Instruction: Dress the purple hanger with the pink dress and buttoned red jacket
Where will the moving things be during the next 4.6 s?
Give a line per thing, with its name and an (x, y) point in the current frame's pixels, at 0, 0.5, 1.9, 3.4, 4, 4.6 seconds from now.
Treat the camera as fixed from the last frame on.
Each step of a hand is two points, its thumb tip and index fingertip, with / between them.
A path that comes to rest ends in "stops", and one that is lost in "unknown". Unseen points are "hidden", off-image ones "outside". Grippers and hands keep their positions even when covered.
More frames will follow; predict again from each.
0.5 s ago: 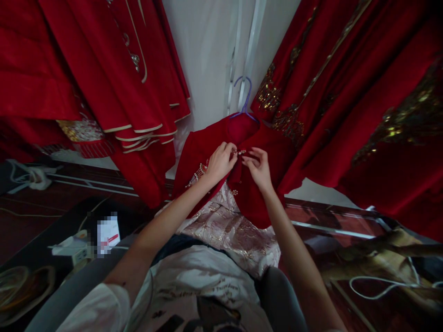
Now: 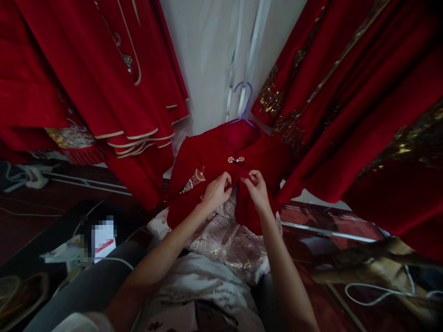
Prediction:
red jacket with flower buttons: (232, 168) (233, 161) (218, 170) (213, 161) (212, 160) (217, 164)
left hand: (229, 188)/(232, 182) (236, 183)/(241, 182) (194, 168)/(195, 167) (191, 165)/(189, 162) (194, 165)/(194, 162) (195, 169)/(197, 166)
right hand: (242, 179)/(249, 176) (224, 180)/(228, 172) (228, 190)/(234, 190) (200, 168)/(202, 165) (198, 163)/(199, 159) (202, 166)/(201, 162)

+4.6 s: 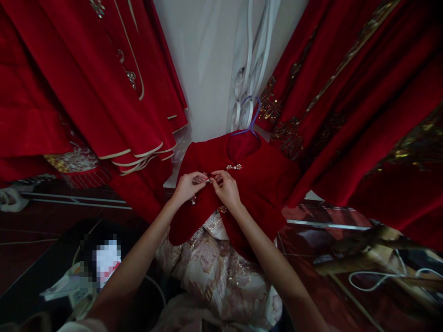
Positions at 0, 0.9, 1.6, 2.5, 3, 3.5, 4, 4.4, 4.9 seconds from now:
red jacket with flower buttons: (228, 175) (230, 186) (234, 183) (229, 185) (232, 184) stops
left hand: (207, 182)/(208, 179) (194, 214)/(196, 208) (204, 202)/(203, 201) (209, 210)/(209, 204) (205, 207)/(207, 203) (207, 206)/(208, 202) (210, 208)/(210, 206) (211, 209)/(214, 204) (224, 206)/(224, 206)
right hand: (214, 179)/(213, 174) (228, 220)/(227, 210) (231, 215)/(229, 207) (216, 206)/(215, 202) (214, 203)/(211, 203) (221, 206)/(218, 203) (217, 211)/(215, 205) (219, 205)/(218, 203) (230, 205)/(230, 202)

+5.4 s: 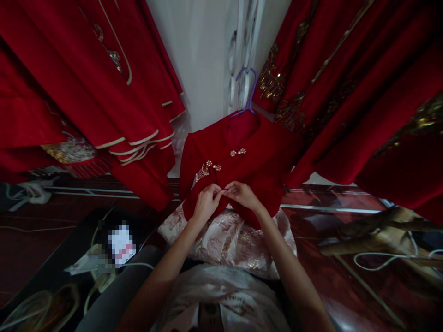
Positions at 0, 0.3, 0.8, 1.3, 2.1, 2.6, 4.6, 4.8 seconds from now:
red jacket with flower buttons: (233, 170) (235, 168) (238, 173) (251, 183) (252, 178) (245, 182) (179, 198) (192, 196)
pink brocade dress: (228, 242) (228, 242) (228, 242) (228, 242) (228, 242) (228, 242) (237, 212) (237, 211)
left hand: (222, 192)/(221, 193) (214, 172)/(216, 167) (215, 171)/(216, 170) (240, 153)/(239, 148) (241, 157)/(243, 158) (239, 155)/(239, 153) (188, 151)/(190, 146) (186, 142)/(189, 138)
right hand: (224, 194)/(225, 191) (224, 199)/(226, 196) (229, 202)/(231, 199) (263, 212)/(263, 208) (265, 204)/(263, 195) (239, 154)/(237, 149) (296, 144)/(291, 155) (290, 143)/(287, 141)

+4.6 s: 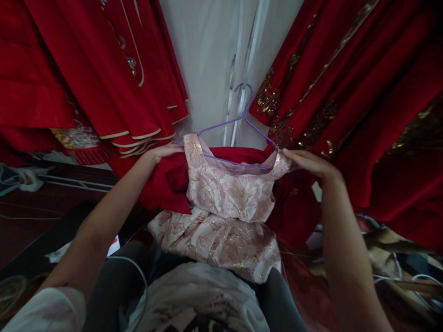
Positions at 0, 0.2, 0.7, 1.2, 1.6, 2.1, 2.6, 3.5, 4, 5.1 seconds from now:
red jacket with flower buttons: (170, 184) (181, 184) stops
left hand: (185, 150)/(187, 146) (184, 141)/(187, 138) (189, 130)/(190, 131) (205, 161)/(205, 161) (223, 169)/(222, 168) (218, 171)/(216, 170) (217, 170)/(215, 170) (228, 170)/(228, 172) (180, 152)/(183, 155) (195, 121)/(196, 131)
right hand: (281, 152)/(278, 163) (277, 151)/(276, 150) (288, 150)/(287, 150) (273, 175)/(272, 175) (298, 169)/(299, 170) (316, 174)/(316, 173) (316, 174)/(316, 173) (289, 140)/(288, 142) (289, 140)/(290, 146) (282, 143)/(285, 151)

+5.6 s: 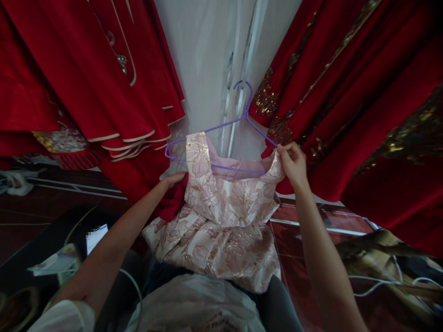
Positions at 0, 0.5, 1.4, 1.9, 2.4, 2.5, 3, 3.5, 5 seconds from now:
red jacket with flower buttons: (169, 190) (165, 188) (200, 167) (201, 175) (200, 168) (200, 169) (206, 168) (208, 176) (228, 167)
pink brocade dress: (225, 217) (224, 218) (231, 231) (229, 229) stops
right hand: (280, 146)/(283, 154) (281, 144)/(285, 153) (282, 148)/(286, 158) (272, 145)/(277, 161) (238, 155)/(240, 156) (238, 153)/(243, 149) (303, 141)/(301, 133) (305, 180)/(294, 176) (235, 168)/(233, 161)

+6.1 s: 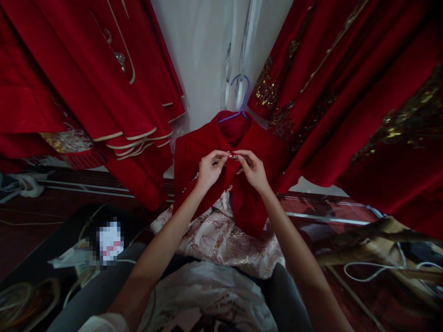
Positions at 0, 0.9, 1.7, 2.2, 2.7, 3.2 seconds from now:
left hand: (228, 157)/(229, 156) (232, 162)/(233, 158) (220, 166)/(223, 163) (199, 177)/(198, 171) (208, 183)/(200, 174) (205, 175)/(199, 168)
right hand: (240, 158)/(234, 153) (236, 161)/(235, 154) (229, 191)/(232, 163) (274, 175)/(273, 167) (219, 189)/(215, 174) (216, 185)/(215, 175)

